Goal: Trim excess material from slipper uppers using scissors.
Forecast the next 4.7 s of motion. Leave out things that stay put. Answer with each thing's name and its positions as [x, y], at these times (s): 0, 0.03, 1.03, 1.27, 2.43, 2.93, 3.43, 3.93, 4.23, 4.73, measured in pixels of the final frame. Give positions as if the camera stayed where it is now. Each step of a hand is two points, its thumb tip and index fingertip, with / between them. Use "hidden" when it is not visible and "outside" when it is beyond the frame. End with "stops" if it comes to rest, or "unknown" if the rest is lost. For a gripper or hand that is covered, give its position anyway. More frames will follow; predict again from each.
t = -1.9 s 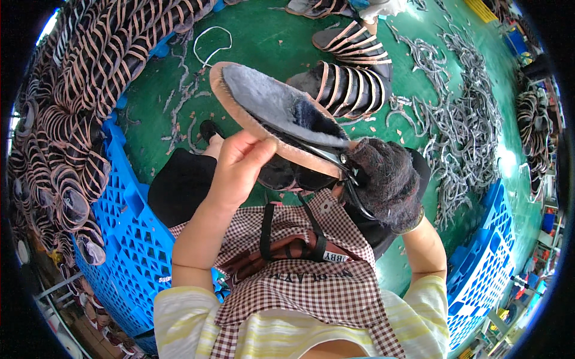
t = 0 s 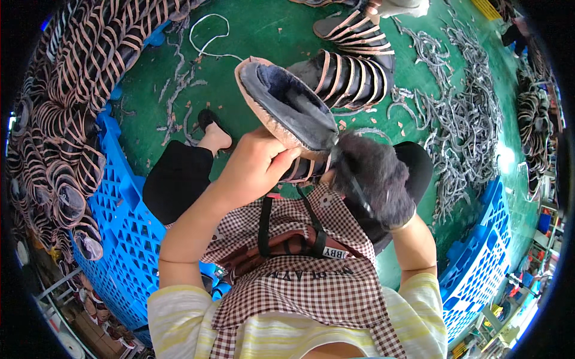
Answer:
black-handled metal scissors: [340, 157] [346, 144] [344, 155] [333, 153] [333, 168] [331, 142] [390, 110] [307, 145] [387, 88] [395, 80]
black fur-lined slipper upper with tan trim: [287, 108] [287, 108] [264, 112] [266, 113] [292, 127] [311, 161] [303, 150] [291, 90] [240, 135] [264, 143]
black fur-lined slipper upper with tan trim: [310, 72] [310, 72] [310, 72] [310, 72] [310, 72] [310, 72] [310, 72] [310, 72] [310, 72] [325, 41]
left hand: [295, 152]/[297, 146] [296, 152]/[298, 145] [219, 101]/[234, 88] [232, 119]/[249, 103] [274, 164]/[281, 158] [267, 172]/[279, 169] [231, 174]/[251, 158] [261, 69]/[275, 71] [271, 151]/[268, 149] [314, 99]/[306, 86]
right hand: [329, 177]/[341, 137] [333, 168]/[343, 135] [349, 163]/[366, 131] [337, 170]/[342, 139] [327, 186]/[334, 143] [346, 150]/[342, 110] [368, 125]/[376, 100] [328, 147]/[323, 123] [375, 105]/[377, 88] [376, 97]/[385, 78]

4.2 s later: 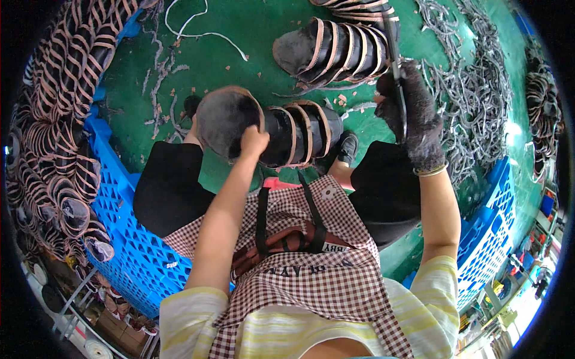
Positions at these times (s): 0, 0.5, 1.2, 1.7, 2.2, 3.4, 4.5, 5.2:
black-handled metal scissors: [396, 72] [406, 61] [377, 81] [451, 168] [436, 159] [395, 149] [348, 191] [340, 188]
black fur-lined slipper upper with tan trim: [230, 122] [257, 131] stops
black fur-lined slipper upper with tan trim: [299, 50] [312, 20] [325, 88] [376, 304] [411, 258] [227, 173] [221, 193] [218, 312]
left hand: [265, 137]/[262, 134] [309, 74]/[299, 59] [341, 72]/[342, 54] [390, 164]/[407, 152] [364, 155]/[365, 149] [244, 140]/[250, 129] [184, 173]/[200, 145] [279, 172]/[274, 189]
right hand: [381, 92]/[384, 71] [382, 82]/[393, 57] [379, 101]/[393, 62] [450, 165]/[461, 150] [420, 166]/[430, 145] [364, 158]/[398, 123] [347, 214]/[362, 177] [326, 217]/[350, 173]

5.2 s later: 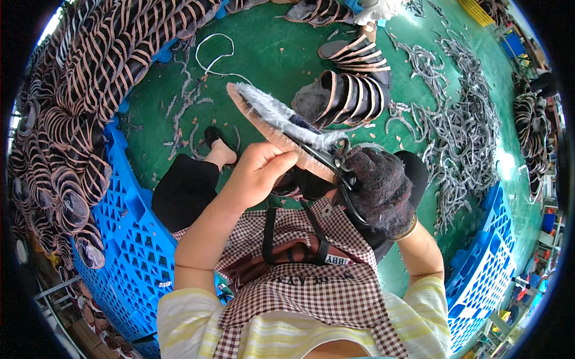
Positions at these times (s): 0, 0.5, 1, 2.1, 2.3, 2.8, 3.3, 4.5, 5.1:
black-handled metal scissors: [340, 170] [326, 169] [332, 174] [381, 136] [341, 179] [330, 185] [322, 188] [374, 120] [349, 122]
black fur-lined slipper upper with tan trim: [283, 128] [289, 138] [300, 137] [307, 132] [277, 136] [274, 145] [269, 138] [307, 148] [278, 113]
left hand: [296, 155]/[290, 172] [261, 109]/[275, 115] [277, 137]/[292, 135] [260, 133]/[273, 126] [245, 133]/[257, 121] [258, 160]/[266, 151] [277, 181]/[278, 177] [283, 202]/[288, 191] [262, 106]/[268, 106]
right hand: [330, 195]/[346, 157] [327, 194]/[339, 162] [324, 197]/[339, 165] [360, 162]/[371, 147] [341, 187]/[354, 162] [323, 202]/[335, 168] [315, 208]/[326, 162] [355, 119]/[356, 104] [348, 136]/[348, 116]

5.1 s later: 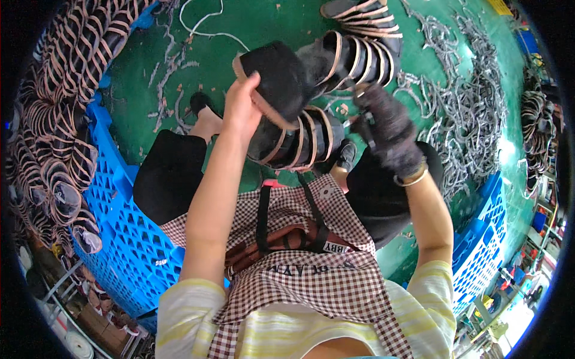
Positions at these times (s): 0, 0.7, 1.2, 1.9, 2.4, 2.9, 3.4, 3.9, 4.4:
black-handled metal scissors: [362, 103] [412, 68] [370, 75] [435, 150] [440, 159] [472, 145] [440, 127] [376, 161] [375, 165]
black fur-lined slipper upper with tan trim: [274, 83] [256, 134] stops
black fur-lined slipper upper with tan trim: [319, 60] [314, 60] [333, 66] [374, 190] [395, 168] [383, 109] [339, 71] [296, 162] [240, 178]
left hand: [255, 75]/[262, 74] [332, 77]/[324, 66] [362, 67]/[359, 60] [369, 150]/[365, 144] [334, 98]/[334, 102] [325, 136]/[339, 122] [307, 127]/[314, 116] [243, 165]/[235, 136] [205, 168]/[202, 132]
right hand: [360, 119]/[362, 96] [391, 83]/[399, 67] [379, 91]/[391, 57] [416, 171]/[431, 145] [415, 171]/[425, 152] [451, 145]/[456, 121] [406, 143]/[418, 110] [362, 179]/[385, 149] [362, 184]/[379, 152]

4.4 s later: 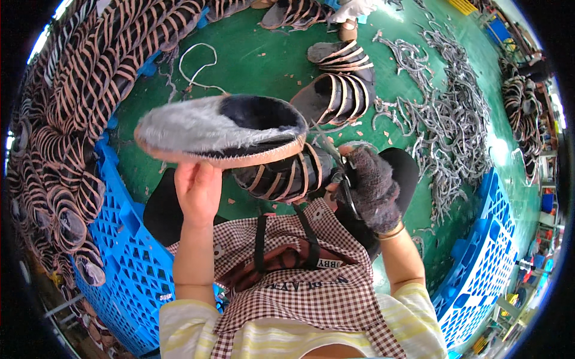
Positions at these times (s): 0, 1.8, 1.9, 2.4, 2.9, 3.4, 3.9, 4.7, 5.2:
black-handled metal scissors: [341, 163] [309, 174] [310, 175] [306, 174] [347, 147] [351, 158] [317, 171] [304, 162] [297, 167]
black fur-lined slipper upper with tan trim: [223, 131] [267, 141] [268, 141] [267, 144] [285, 138] [260, 125] [245, 130] [243, 141] [253, 136]
left hand: [205, 170]/[203, 144] [240, 136]/[257, 137] [240, 137]/[257, 138] [272, 166]/[274, 169] [277, 177]/[281, 167] [209, 121]/[223, 107] [198, 133]/[208, 115] [247, 160]/[251, 156] [262, 178]/[264, 171]
right hand: [335, 182]/[342, 151] [306, 199]/[315, 167] [306, 198]/[315, 168] [301, 201]/[311, 166] [326, 169]/[330, 151] [333, 163]/[346, 135] [322, 192]/[322, 164] [302, 192]/[309, 153] [300, 199]/[300, 157]

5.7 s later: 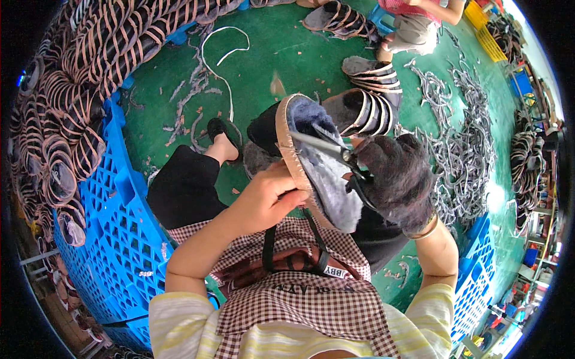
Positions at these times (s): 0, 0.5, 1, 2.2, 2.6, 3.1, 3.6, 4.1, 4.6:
black-handled metal scissors: [347, 157] [363, 154] [363, 137] [370, 133] [352, 139] [384, 98] [384, 66] [421, 109] [414, 109]
black fur-lined slipper upper with tan trim: [314, 162] [280, 164] [293, 181] [298, 188] [316, 180] [323, 120] [353, 88] [291, 129] [324, 106]
black fur-lined slipper upper with tan trim: [346, 109] [346, 109] [346, 109] [346, 109] [346, 109] [346, 109] [346, 109] [346, 109] [353, 100]
left hand: [302, 196]/[306, 187] [190, 164]/[203, 138] [188, 172]/[207, 142] [245, 145]/[242, 150] [277, 137]/[267, 138] [280, 80]/[283, 79] [328, 87]/[332, 87] [276, 158]/[274, 153] [346, 113]/[344, 109]
right hand: [363, 174]/[361, 148] [363, 170]/[373, 140] [367, 154]/[376, 128] [389, 125]/[378, 109] [381, 125]/[366, 113] [371, 114]/[365, 101] [367, 89]/[377, 70] [407, 116]/[411, 106] [398, 120]/[403, 109]

